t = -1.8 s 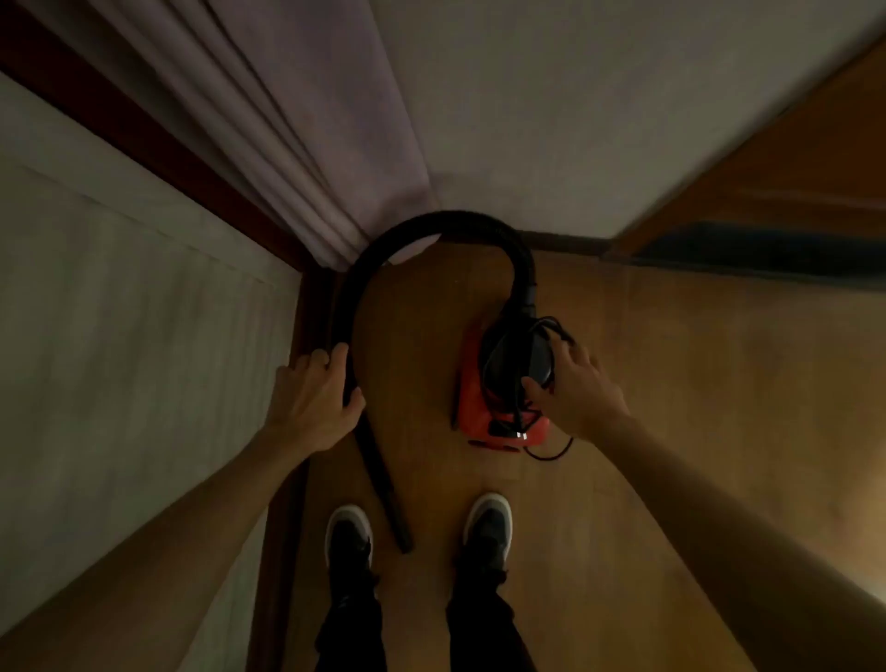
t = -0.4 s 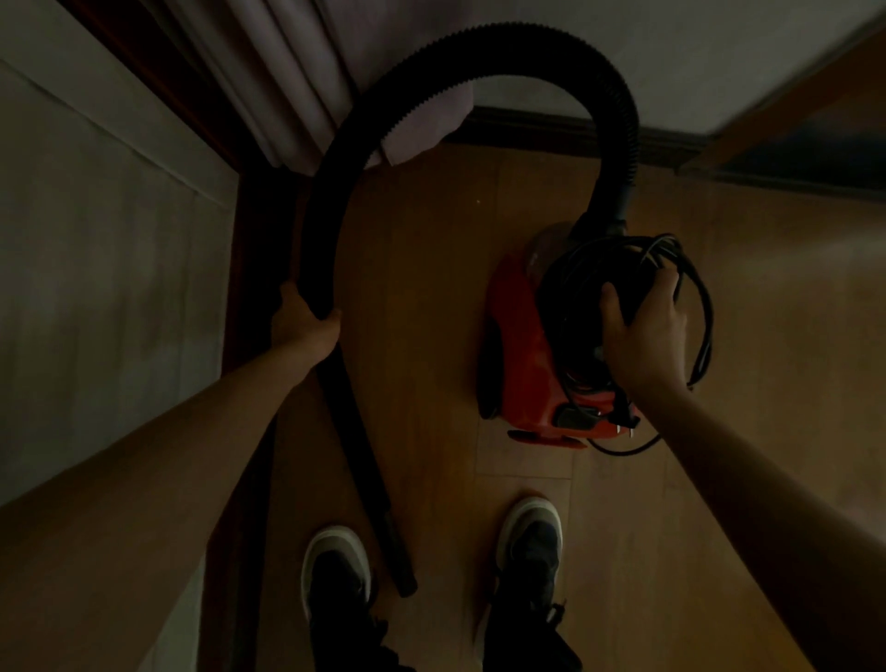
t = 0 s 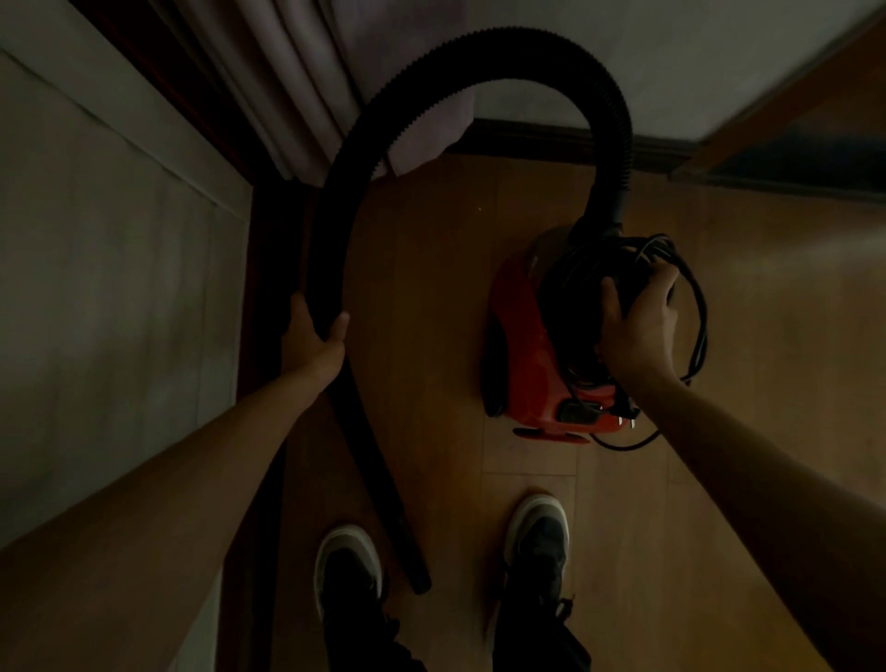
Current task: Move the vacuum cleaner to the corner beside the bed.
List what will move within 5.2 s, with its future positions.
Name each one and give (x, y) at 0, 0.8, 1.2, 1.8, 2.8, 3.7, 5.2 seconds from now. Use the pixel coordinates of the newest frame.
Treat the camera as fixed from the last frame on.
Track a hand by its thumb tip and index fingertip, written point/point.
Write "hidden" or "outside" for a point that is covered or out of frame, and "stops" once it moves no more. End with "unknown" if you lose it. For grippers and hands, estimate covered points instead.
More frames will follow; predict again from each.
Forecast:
red canister vacuum cleaner: (568, 339) (760, 378) hidden hidden hidden hidden hidden
black ribbed vacuum hose: (353, 159) outside hidden hidden hidden hidden hidden
black power plug with cord: (624, 413) outside hidden hidden hidden hidden hidden
left hand: (343, 306)/(292, 287) (316, 234)/(284, 213) unknown
right hand: (611, 278)/(642, 263) outside unknown

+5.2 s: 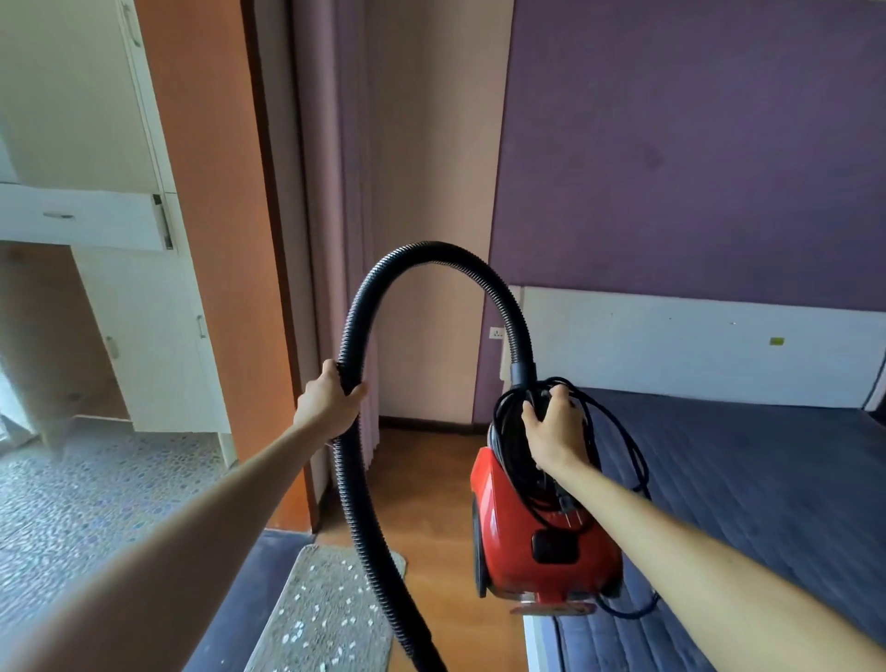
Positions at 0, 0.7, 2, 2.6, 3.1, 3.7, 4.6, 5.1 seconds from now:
red canister vacuum cleaner: (543, 513) (488, 399) (456, 378) (438, 416) (431, 455) (431, 485) stops
black ribbed vacuum hose: (356, 330) (371, 290) (377, 321) (358, 372) (350, 425) (354, 468) (358, 484) (365, 476)
black power plug with cord: (570, 510) (504, 386) (474, 361) hidden hidden hidden hidden hidden
left hand: (363, 385)/(344, 379) (375, 319)/(362, 318) (389, 353)/(379, 357) (378, 410)/(369, 414) (383, 459)/(366, 476) (388, 500)/(368, 517) (393, 518)/(384, 531) (396, 516)/(400, 520)
right hand: (530, 401)/(544, 400) (479, 330)/(489, 331) (444, 338)/(446, 337) (422, 383)/(424, 380) (417, 425)/(418, 422) (418, 460)/(418, 456) (422, 464)/(422, 460) (426, 464)/(425, 458)

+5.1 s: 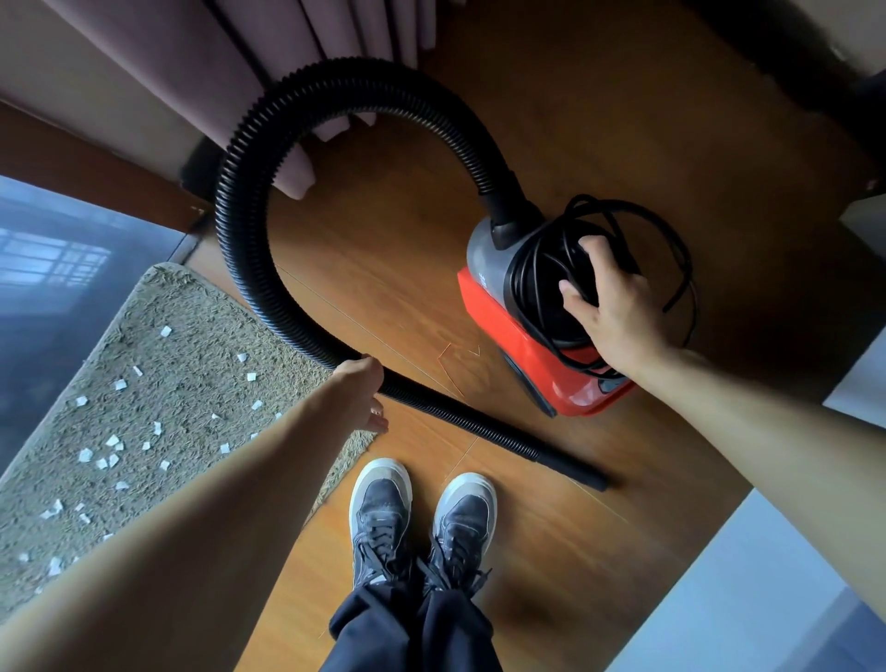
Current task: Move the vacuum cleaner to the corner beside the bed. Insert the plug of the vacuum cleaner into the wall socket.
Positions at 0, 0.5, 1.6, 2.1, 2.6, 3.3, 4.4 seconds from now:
black ribbed vacuum hose: (246, 256) (279, 302) stops
right hand: (560, 282)/(575, 249) (565, 307)/(589, 240) unknown

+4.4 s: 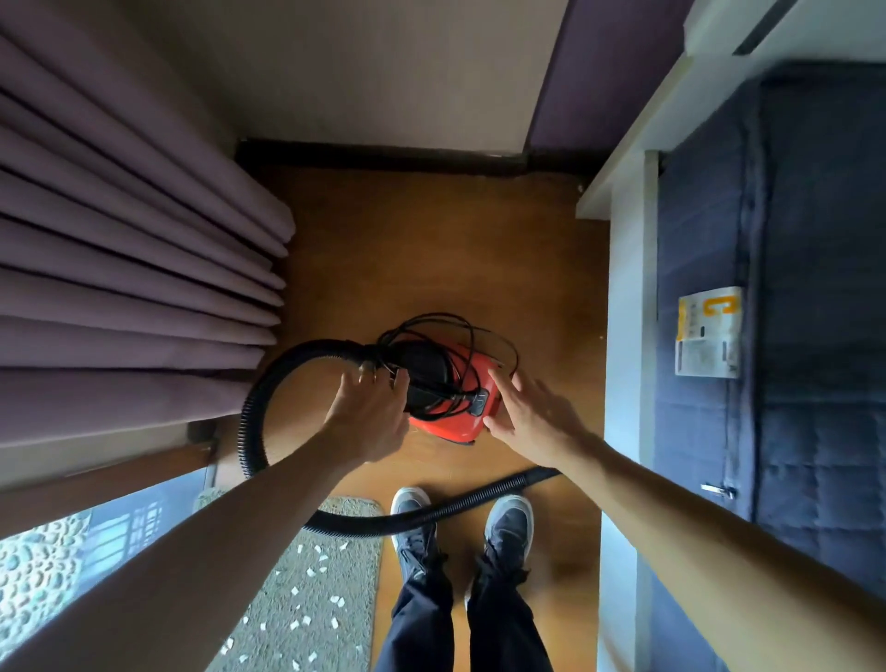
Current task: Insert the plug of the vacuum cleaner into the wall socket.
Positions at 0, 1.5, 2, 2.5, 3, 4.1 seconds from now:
black power plug with cord: hidden (494, 300) (616, 67) hidden hidden outside
left hand: (405, 410)/(395, 365) (407, 365)/(414, 355) (498, 249)/(493, 241) outside outside outside
right hand: (483, 417)/(491, 363) (478, 298)/(479, 308) (591, 62)/(589, 62) unknown

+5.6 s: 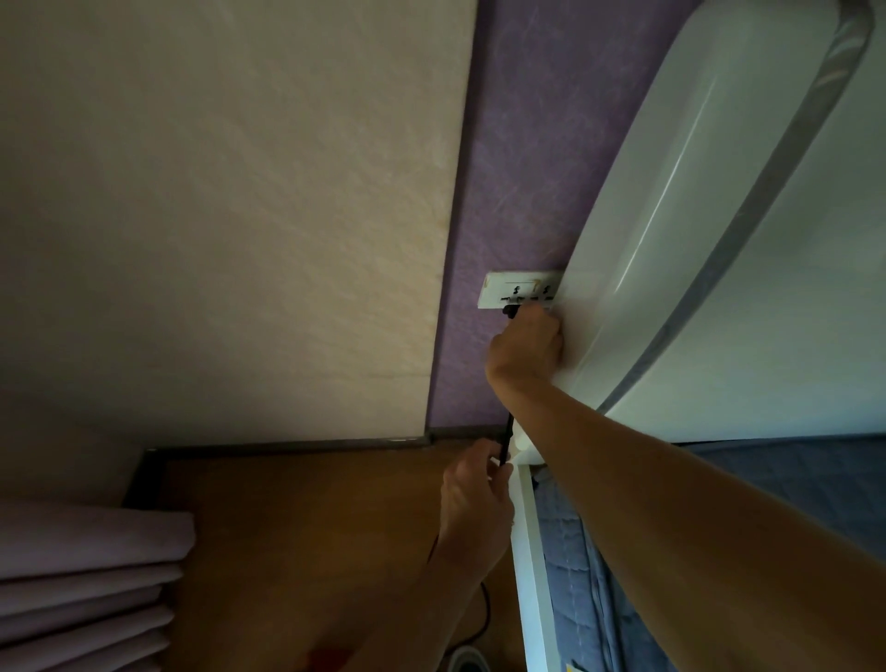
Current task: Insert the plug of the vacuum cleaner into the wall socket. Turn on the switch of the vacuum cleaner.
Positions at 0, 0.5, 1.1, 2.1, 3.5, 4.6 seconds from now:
left hand: (506, 463)/(508, 462) (503, 448)/(506, 449) (484, 410)/(463, 381) unknown
right hand: (518, 330)/(523, 316) (523, 313)/(521, 306) (490, 320)/(514, 300) outside/(400, 440) outside outside

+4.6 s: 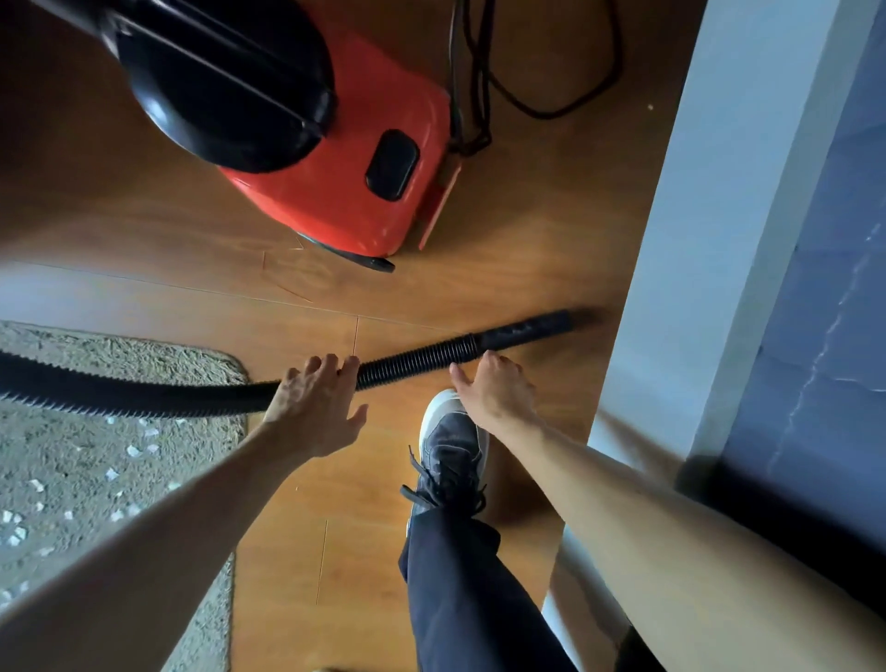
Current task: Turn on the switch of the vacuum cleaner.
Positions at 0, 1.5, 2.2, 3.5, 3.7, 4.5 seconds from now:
black ribbed vacuum hose: (138, 399) outside outside outside outside (23, 401)
left hand: (367, 405)/(350, 363) (146, 480)/(106, 413) outside outside outside (58, 463)/outside
right hand: (452, 361)/(481, 373) (38, 313)/(150, 69) unknown

